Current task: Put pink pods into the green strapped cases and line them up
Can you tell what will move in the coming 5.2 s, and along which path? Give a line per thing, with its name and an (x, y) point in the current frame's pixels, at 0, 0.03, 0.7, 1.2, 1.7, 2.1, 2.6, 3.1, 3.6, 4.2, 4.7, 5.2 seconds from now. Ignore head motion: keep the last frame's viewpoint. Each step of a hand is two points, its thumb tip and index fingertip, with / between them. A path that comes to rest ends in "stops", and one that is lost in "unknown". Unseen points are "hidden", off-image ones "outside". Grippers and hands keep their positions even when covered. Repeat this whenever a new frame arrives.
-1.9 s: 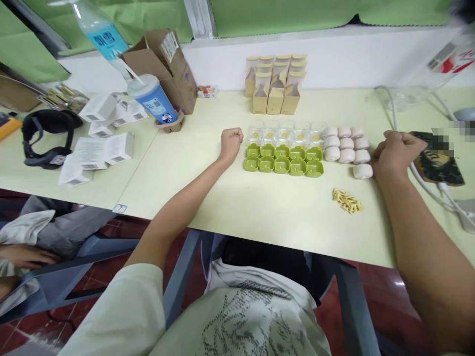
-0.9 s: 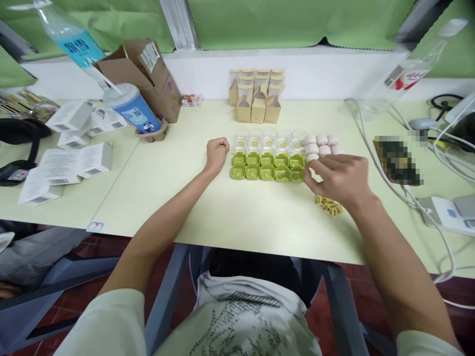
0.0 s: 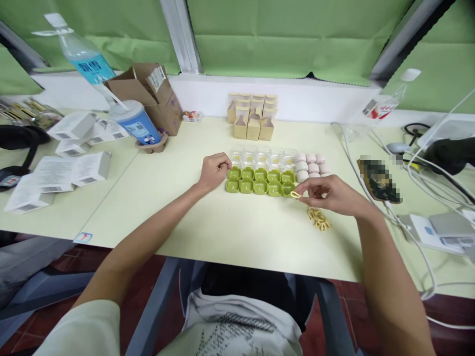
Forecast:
green case lid: (235, 173) (235, 173) (234, 173) (228, 192) (232, 200) (229, 195) (259, 190) (257, 199) (258, 195) (261, 192) (265, 196) (266, 195)
green case lid: (232, 186) (232, 186) (232, 186) (226, 207) (242, 216) stops
yellow strap loop: (295, 195) (293, 192) (278, 184) (272, 199) (274, 191) (270, 193) (269, 192) hidden hidden (262, 192) hidden hidden
left hand: (225, 168)/(229, 171) (226, 170)/(230, 172) (235, 179)/(237, 180) (231, 198)/(233, 202) (232, 212)/(231, 193) (227, 202)/(233, 187) (258, 201)/(262, 183) (261, 214)/(266, 189) (260, 207)/(265, 183) (258, 202)/(263, 179) (261, 205)/(268, 184) (257, 191)/(262, 186)
right hand: (299, 199)/(295, 195) (296, 196)/(292, 192) (277, 187)/(273, 184) (272, 198)/(268, 201) (272, 194)/(269, 190) (271, 195)/(267, 195) (272, 197)/(267, 198) (265, 204)/(259, 209) (261, 203)/(255, 203) (267, 196)/(266, 181) (265, 198)/(268, 188) (265, 195)/(268, 187)

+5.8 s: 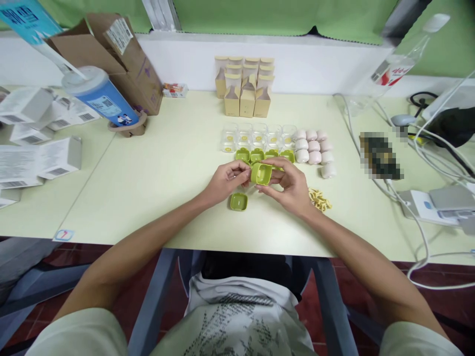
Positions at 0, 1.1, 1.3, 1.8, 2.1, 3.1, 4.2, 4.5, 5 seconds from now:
green case lid: (261, 174) (266, 175) (263, 178) (265, 180) (264, 179) (223, 163) (228, 155) stops
yellow strap loop: (252, 173) (254, 179) (254, 181) (256, 182) (256, 182) (221, 158) (228, 150) stops
left hand: (256, 176)/(249, 178) (256, 182)/(253, 181) (257, 182)/(253, 184) (259, 189)/(247, 190) (259, 187)/(245, 190) (226, 169)/(224, 159) (227, 160)/(227, 149) (227, 159)/(227, 145) (244, 217)/(244, 197)
right hand: (256, 193)/(260, 164) (265, 179)/(259, 161) (266, 180)/(259, 167) (267, 179)/(256, 171) (268, 179)/(258, 170) (281, 169)/(276, 160) (283, 170)/(271, 167) (278, 174)/(265, 172) (315, 193)/(313, 196)

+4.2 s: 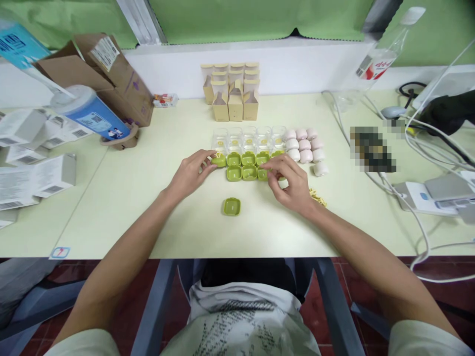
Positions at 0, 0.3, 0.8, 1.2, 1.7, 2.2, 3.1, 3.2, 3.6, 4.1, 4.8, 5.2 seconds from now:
green case lid: (231, 207) (231, 207) (231, 207) (237, 195) (236, 186) (230, 181) (239, 189) (240, 189) (242, 193) (242, 186) (245, 193) (246, 195)
yellow strap loop: hidden hidden hidden hidden (302, 193) (252, 166) hidden hidden hidden (244, 187) (246, 201) (245, 200)
left hand: (217, 166)/(217, 155) (217, 165)/(216, 152) (239, 222)/(236, 201) (246, 205)/(247, 186) (243, 195)/(242, 176) (240, 190)/(234, 165) (249, 201)/(244, 176) (249, 203)/(244, 177) (251, 207)/(249, 183) (248, 198)/(242, 174) (248, 205)/(247, 185) (248, 203)/(248, 185)
right hand: (272, 173)/(259, 170) (267, 176)/(255, 176) (308, 192)/(307, 195) (306, 194)/(301, 197) (304, 193)/(300, 198) (256, 171)/(247, 163) (247, 190)/(241, 195) (247, 191)/(241, 195) (247, 196)/(244, 200) (252, 190)/(248, 178) (242, 202)/(243, 189) (244, 200)/(244, 190)

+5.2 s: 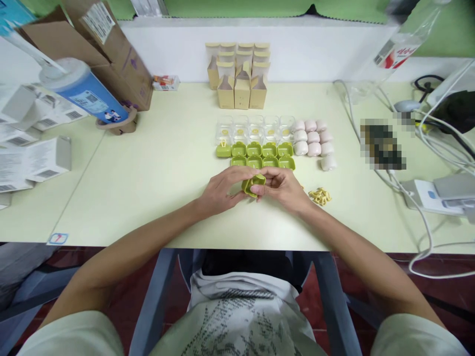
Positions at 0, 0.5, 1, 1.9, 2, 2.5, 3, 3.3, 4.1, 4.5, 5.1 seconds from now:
green case lid: (253, 186) (251, 176) (250, 180) (250, 181) (249, 181) (250, 183) (249, 181) (250, 179) (267, 163) (259, 172) (257, 174)
yellow strap loop: (252, 192) (254, 176) (253, 181) hidden hidden hidden hidden hidden hidden (250, 178) (247, 179)
left hand: (255, 195)/(257, 175) (254, 192)/(253, 172) (255, 192)/(253, 167) (257, 194)/(252, 166) (257, 194)/(253, 168) (259, 197)/(255, 170) (258, 196)/(252, 168) (258, 194)/(252, 168) (254, 185)/(245, 169) (251, 179)/(248, 177) (247, 183)/(242, 181)
right hand: (251, 191)/(250, 182) (258, 177)/(254, 178) (255, 182)/(251, 182) (255, 185)/(252, 189) (256, 186)/(251, 189) (254, 188)/(250, 191) (256, 188)/(249, 188) (257, 185)/(250, 187) (265, 176)/(262, 151) (261, 184)/(253, 161) (258, 183)/(252, 165)

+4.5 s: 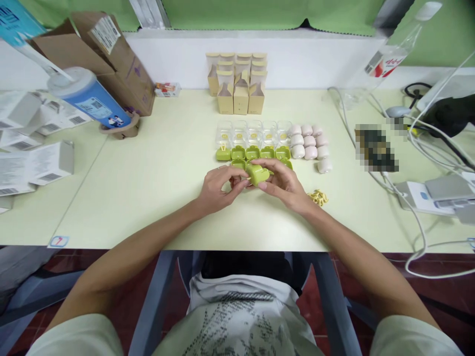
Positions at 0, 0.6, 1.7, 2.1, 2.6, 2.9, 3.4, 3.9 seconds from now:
green case lid: (258, 174) (256, 176) (255, 178) (256, 178) (261, 174) (259, 172) (256, 171) (244, 176)
yellow strap loop: (249, 180) (246, 181) (252, 178) (253, 178) (251, 180) (250, 176) (246, 168) (243, 170)
left hand: (249, 181)/(247, 179) (246, 185)/(242, 183) (244, 181)/(233, 191) (244, 181)/(238, 189) (251, 181)/(247, 189) (251, 177)/(243, 187) (248, 185)/(246, 168) (243, 186)/(245, 170)
right hand: (259, 185)/(252, 164) (256, 184)/(250, 167) (247, 192)/(251, 169) (249, 190)/(253, 168) (260, 174)/(253, 163) (263, 170)/(256, 164) (255, 184)/(266, 165) (253, 187)/(254, 178)

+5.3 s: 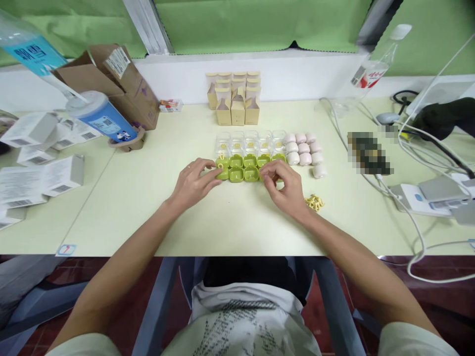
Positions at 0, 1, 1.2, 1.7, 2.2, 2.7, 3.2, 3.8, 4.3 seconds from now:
green case lid: (250, 161) (252, 164) (252, 164) (251, 188) (224, 195) stops
green case lid: (263, 160) (263, 160) (266, 164) (264, 186) (239, 192) stops
green case lid: (278, 157) (278, 157) (278, 157) (278, 157) (278, 157) (278, 157) (278, 157) (256, 182) (246, 147)
green case lid: (235, 175) (239, 180) (239, 181) (238, 208) (211, 214) (210, 215) (208, 210) stops
green case lid: (251, 175) (253, 178) (253, 179) (254, 204) (227, 214) stops
green case lid: hidden (265, 174) (269, 179) (270, 202) (244, 209) (241, 205) stops
green case lid: hidden (277, 175) (281, 180) (275, 190) (268, 201) (261, 213) stops
right hand: (266, 176)/(260, 178) (282, 168)/(264, 165) (283, 172)/(265, 172) (273, 192)/(269, 198) (253, 198)/(248, 202) (266, 218)/(258, 209) (261, 224)/(261, 202) (256, 190)/(255, 168) (295, 201)/(298, 201)

